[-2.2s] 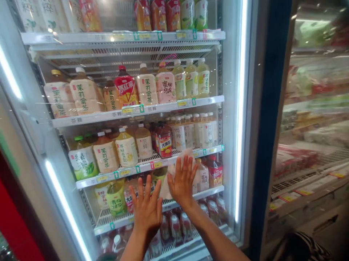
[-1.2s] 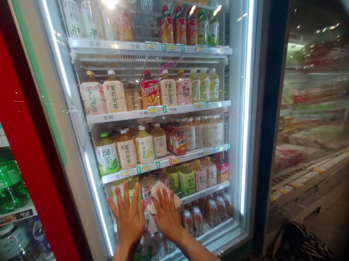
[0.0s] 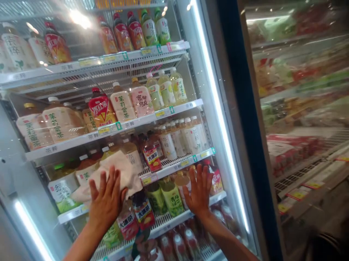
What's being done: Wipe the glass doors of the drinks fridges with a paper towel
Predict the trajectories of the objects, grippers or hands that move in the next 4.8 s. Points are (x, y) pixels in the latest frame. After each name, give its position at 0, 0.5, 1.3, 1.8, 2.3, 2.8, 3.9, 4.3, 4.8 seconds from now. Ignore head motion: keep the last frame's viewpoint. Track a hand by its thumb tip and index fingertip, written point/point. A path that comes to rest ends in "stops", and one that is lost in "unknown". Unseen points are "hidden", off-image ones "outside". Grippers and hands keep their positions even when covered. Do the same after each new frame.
white paper towel: (111, 180) (129, 166) (145, 142) (107, 180) (71, 209) (88, 202) (155, 132) (131, 148) (113, 206)
left hand: (133, 189)/(130, 173) (152, 190)/(155, 170) (164, 165)/(174, 150) (127, 189)/(130, 172) (97, 199)/(91, 184) (114, 192)/(110, 176) (174, 145)/(178, 128) (156, 160)/(158, 142) (132, 210)/(129, 195)
right hand: (185, 183)/(191, 168) (185, 183)/(191, 170) (190, 184)/(190, 170) (147, 168)/(144, 151) (126, 170)/(117, 156) (126, 170)/(117, 156) (183, 136)/(183, 117) (183, 139)/(183, 122) (149, 184)/(145, 170)

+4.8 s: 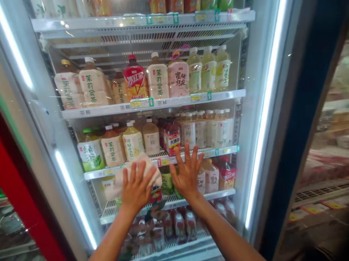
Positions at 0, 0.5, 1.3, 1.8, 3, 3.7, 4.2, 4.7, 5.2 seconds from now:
white paper towel: (136, 176) (106, 216) (127, 211) (167, 204) (217, 178) (171, 161) (162, 155) (155, 180) (145, 205)
left hand: (152, 184)/(154, 170) (127, 205)/(123, 194) (142, 209)/(142, 197) (176, 202)/(185, 189) (225, 188)/(237, 183) (182, 185)/(196, 172) (175, 175)/(186, 161) (165, 191)/(177, 179) (154, 206)/(163, 195)
right hand: (172, 165)/(176, 150) (156, 191)/(156, 180) (168, 195)/(170, 180) (208, 182)/(218, 169) (250, 182)/(269, 172) (207, 177)/(221, 167) (197, 179)/(218, 166) (199, 181)/(216, 167) (178, 186)/(190, 169)

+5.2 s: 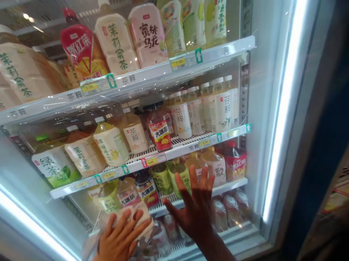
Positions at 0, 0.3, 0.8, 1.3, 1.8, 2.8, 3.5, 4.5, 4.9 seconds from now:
white paper towel: (121, 228) (64, 188) (58, 229) (93, 235) (135, 185) (52, 138) outside outside (53, 143)
left hand: (138, 224)/(145, 211) (105, 193)/(87, 179) (94, 212)/(72, 205) (115, 220)/(110, 210) (159, 184)/(166, 166) (108, 157)/(97, 132) (48, 176)/(13, 158) (60, 160)/(26, 137) (102, 158)/(86, 134)
right hand: (167, 194)/(178, 171) (152, 196)/(157, 177) (153, 204)/(153, 189) (159, 200)/(157, 183) (186, 177)/(184, 159) unknown

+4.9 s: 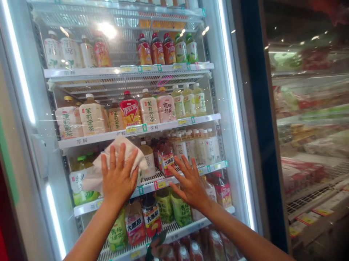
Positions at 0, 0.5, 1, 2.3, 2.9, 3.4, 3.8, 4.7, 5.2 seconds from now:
white paper towel: (116, 163) (155, 180) (177, 167) (161, 162) (156, 147) (152, 162) (150, 171) (165, 170) (188, 150)
left hand: (139, 176)/(139, 159) (169, 190)/(175, 173) (188, 177)/(191, 159) (127, 180)/(127, 164) (127, 180)/(127, 163) (128, 180)/(127, 164) (129, 185)/(125, 170) stops
right hand: (172, 182)/(168, 166) (192, 178)/(194, 163) (198, 181)/(204, 158) (154, 175)/(142, 165) (148, 170)/(143, 151) (145, 170)/(142, 154) (141, 177)/(138, 162) (157, 171)/(156, 156) (177, 161)/(181, 146)

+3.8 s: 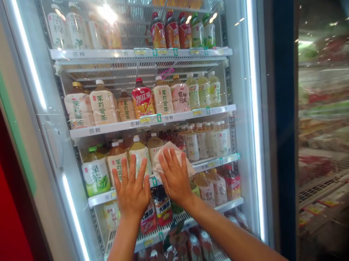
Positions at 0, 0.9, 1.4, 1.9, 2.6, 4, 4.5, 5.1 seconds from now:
white paper towel: (172, 162) (187, 161) (211, 140) (226, 133) (195, 132) (155, 156) (159, 174) (176, 180)
left hand: (147, 177)/(145, 160) (145, 177)/(145, 160) (146, 176)/(146, 160) (192, 157)/(201, 138) (168, 158)/(174, 140) (125, 175)/(123, 158) (124, 176)/(123, 158) (160, 192)/(159, 174)
right hand: (161, 169)/(161, 153) (176, 163)/(178, 146) (197, 152)/(204, 136) (211, 144)/(221, 126) (183, 143)/(189, 124) (146, 177)/(137, 162) (152, 184)/(138, 174) (170, 190)/(158, 180)

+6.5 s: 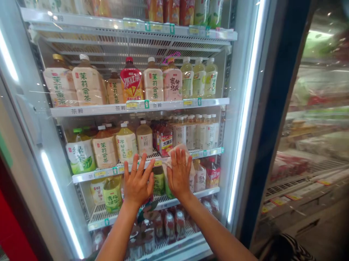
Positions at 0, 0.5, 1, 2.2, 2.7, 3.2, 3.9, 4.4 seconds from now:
white paper towel: (178, 161) (187, 175) (201, 162) (185, 174) (152, 173) (138, 202) (144, 182) (165, 177)
left hand: (152, 173)/(154, 159) (158, 176)/(161, 161) (183, 172)/(190, 158) (162, 190)/(168, 175) (130, 192)/(128, 179) (115, 204)/(114, 193) (115, 204)/(113, 194) (150, 196)/(149, 183)
right hand: (169, 174)/(172, 160) (176, 170)/(178, 156) (190, 164)/(198, 150) (176, 179)/(182, 167) (144, 183)/(144, 170) (129, 205)/(126, 194) (135, 194)/(133, 180) (158, 184)/(160, 171)

